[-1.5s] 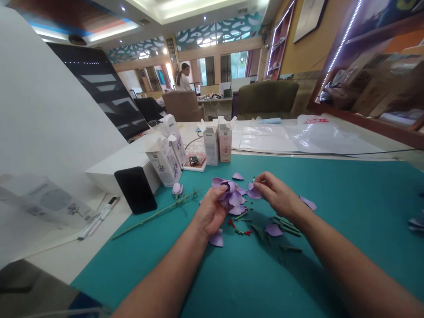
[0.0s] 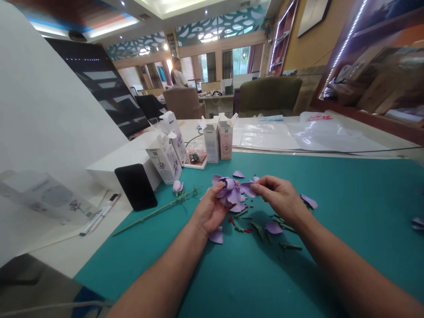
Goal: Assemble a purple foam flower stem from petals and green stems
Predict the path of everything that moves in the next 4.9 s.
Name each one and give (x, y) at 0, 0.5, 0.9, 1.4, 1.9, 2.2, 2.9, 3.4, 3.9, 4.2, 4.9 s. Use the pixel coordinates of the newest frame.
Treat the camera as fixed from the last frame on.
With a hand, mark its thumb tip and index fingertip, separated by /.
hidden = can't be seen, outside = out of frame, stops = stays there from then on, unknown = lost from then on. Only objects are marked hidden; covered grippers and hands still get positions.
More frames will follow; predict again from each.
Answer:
purple foam petal: (248, 189) (247, 190) (247, 191) (247, 192) (246, 192) (246, 192) (241, 193) (235, 197) hidden hidden hidden
left hand: (224, 182)/(229, 183) (225, 183)/(231, 182) (227, 184)/(233, 183) (228, 185)/(234, 184) (230, 186)/(235, 185) (231, 187)/(235, 186) (225, 181)/(227, 184) (221, 179)/(227, 182) (234, 188)/(237, 188) (238, 191)/(239, 187) (240, 192)/(235, 182)
right hand: (250, 185)/(255, 193) (249, 186)/(256, 195) (249, 186)/(256, 195) (249, 186)/(256, 195) (249, 187)/(255, 196) (249, 187)/(255, 196) (243, 193)/(251, 198) (233, 202)/(243, 204) (239, 199)/(239, 186) (240, 199)/(237, 189) (239, 195)/(240, 187)

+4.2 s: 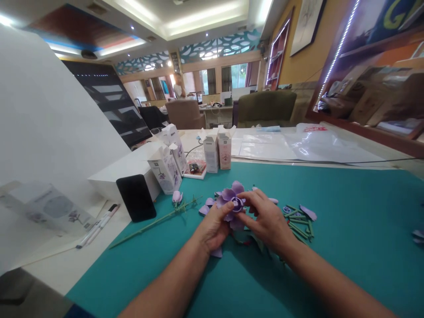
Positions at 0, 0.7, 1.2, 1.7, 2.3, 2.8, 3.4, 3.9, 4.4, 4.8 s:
purple foam flower head: (234, 204) (233, 202) (233, 201) (231, 200) (221, 194) (224, 194) (225, 196) (225, 196) (227, 198) (228, 199)
purple foam petal: hidden hidden hidden (253, 201) (251, 201) (252, 210) (251, 211) (242, 204) (238, 211) (238, 212)
left hand: (236, 203)/(238, 198) (239, 203)/(234, 193) (237, 201)/(233, 193) (232, 198)/(230, 194) (220, 190)/(222, 191) (222, 192)/(225, 192) (224, 193)/(226, 193) (223, 192)/(225, 193) (226, 195)/(225, 194) (230, 197)/(228, 193)
right hand: (238, 210)/(236, 200) (237, 206)/(238, 198) (239, 206)/(239, 197) (256, 191)/(253, 192) (258, 203)/(254, 204) (252, 210)/(252, 209) (255, 210)/(254, 208) (244, 204)/(251, 211) (240, 207)/(250, 217) (241, 207)/(249, 217)

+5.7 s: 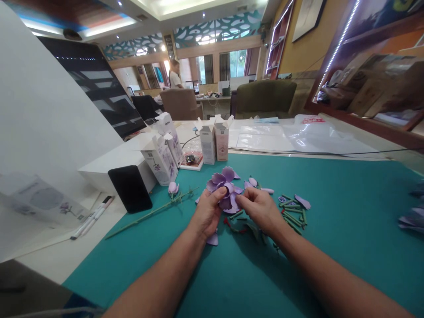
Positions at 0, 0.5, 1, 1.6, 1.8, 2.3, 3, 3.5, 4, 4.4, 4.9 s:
purple foam flower head: (225, 189) (225, 188) (223, 188) (209, 180) (214, 184) (226, 190) (223, 186) (218, 186) (219, 185) (221, 187) (218, 184)
purple foam petal: (248, 185) (248, 185) (248, 185) (248, 185) (248, 185) (248, 185) (248, 185) (248, 185) (251, 188) (254, 190) (248, 205)
left hand: (229, 188)/(227, 184) (230, 189)/(227, 186) (226, 187)/(225, 183) (205, 175)/(210, 176) (212, 178)/(217, 180) (228, 187)/(229, 186) (221, 183)/(221, 184) (216, 181)/(217, 182) (214, 181)/(218, 183) (217, 183)/(219, 183) (216, 180)/(215, 182)
right hand: (236, 197)/(244, 206) (237, 197)/(245, 205) (233, 193)/(241, 205) (235, 196)/(242, 206) (241, 189)/(243, 202) (238, 188)/(237, 186) (270, 183)/(263, 181) (260, 190)/(254, 186) (247, 190)/(242, 191) (256, 186)/(256, 188) (249, 199)/(248, 204)

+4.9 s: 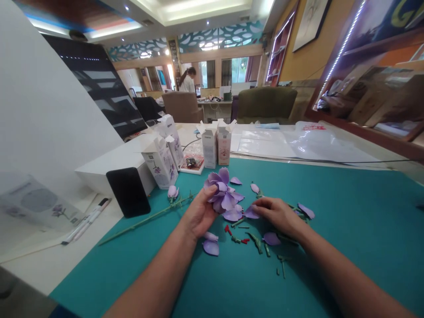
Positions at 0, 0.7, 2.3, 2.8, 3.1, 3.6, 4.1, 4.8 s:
purple foam flower head: (221, 191) (213, 195) (182, 192) (186, 193) (193, 197) (214, 185) (218, 191) (217, 190)
purple foam petal: hidden hidden (236, 198) (236, 198) (236, 198) (236, 198) (239, 194) (243, 189)
left hand: (219, 187)/(218, 189) (211, 191)/(214, 187) (172, 188)/(183, 185) (178, 190)/(187, 187) (185, 195)/(192, 195) (214, 181)/(213, 182) (220, 188)/(218, 186) (220, 188)/(217, 186)
right hand: (253, 207)/(250, 212) (240, 167)/(237, 166) unknown

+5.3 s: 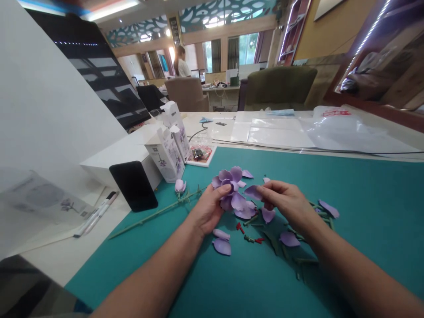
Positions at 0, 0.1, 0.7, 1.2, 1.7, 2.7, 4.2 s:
purple foam flower head: (231, 187) (231, 187) (233, 190) (234, 189) (234, 189) (238, 191) (241, 190)
left hand: (233, 186)/(230, 183) (233, 186)/(230, 182) (236, 187)/(233, 182) (233, 186)/(232, 184) (232, 184)/(232, 184) (236, 188)/(237, 187) (245, 195)/(242, 187)
right hand: (256, 187)/(259, 196) (255, 188)/(260, 195) (251, 191)/(264, 204) (252, 191)/(262, 203) (252, 191)/(261, 203) (252, 191)/(262, 203) (266, 188)/(271, 199)

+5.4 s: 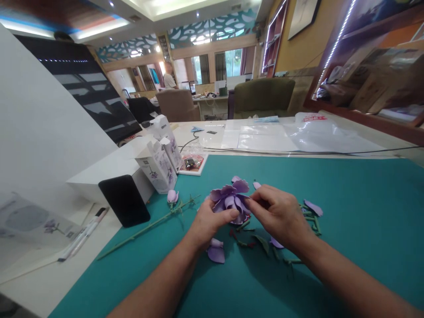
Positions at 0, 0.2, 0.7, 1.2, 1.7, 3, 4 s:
right hand: (248, 198)/(256, 210) (248, 199)/(256, 210) (248, 199)/(256, 211) (248, 199)/(255, 211) (248, 199)/(255, 210) (246, 193)/(250, 205) (240, 196)/(234, 196)

